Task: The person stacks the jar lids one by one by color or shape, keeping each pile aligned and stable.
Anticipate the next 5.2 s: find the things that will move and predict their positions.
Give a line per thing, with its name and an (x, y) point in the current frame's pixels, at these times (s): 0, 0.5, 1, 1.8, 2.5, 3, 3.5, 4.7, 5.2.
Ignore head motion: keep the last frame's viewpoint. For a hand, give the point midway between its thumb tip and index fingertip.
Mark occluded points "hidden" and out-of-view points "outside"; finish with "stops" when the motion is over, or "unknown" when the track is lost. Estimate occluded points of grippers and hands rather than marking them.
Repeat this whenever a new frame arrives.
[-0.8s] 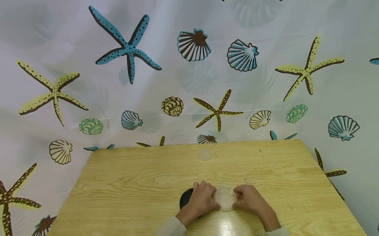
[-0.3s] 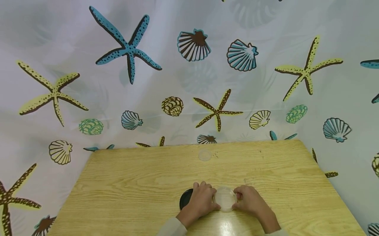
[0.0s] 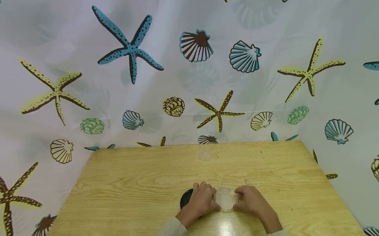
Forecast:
left hand: (206, 192) (204, 184) (199, 171) (193, 154) (191, 151) (190, 153) (191, 156) (193, 150) (194, 151)
right hand: (219, 192) (216, 182) (211, 169) (202, 152) (199, 151) (199, 155) (199, 155) (198, 148) (199, 150)

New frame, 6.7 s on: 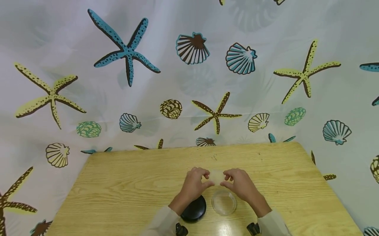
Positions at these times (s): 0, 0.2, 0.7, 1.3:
small clear plastic lid: (217, 178) (218, 181) (222, 189) (224, 197)
left hand: (201, 172) (202, 176) (205, 183) (207, 190)
right hand: (209, 173) (210, 176) (213, 183) (215, 191)

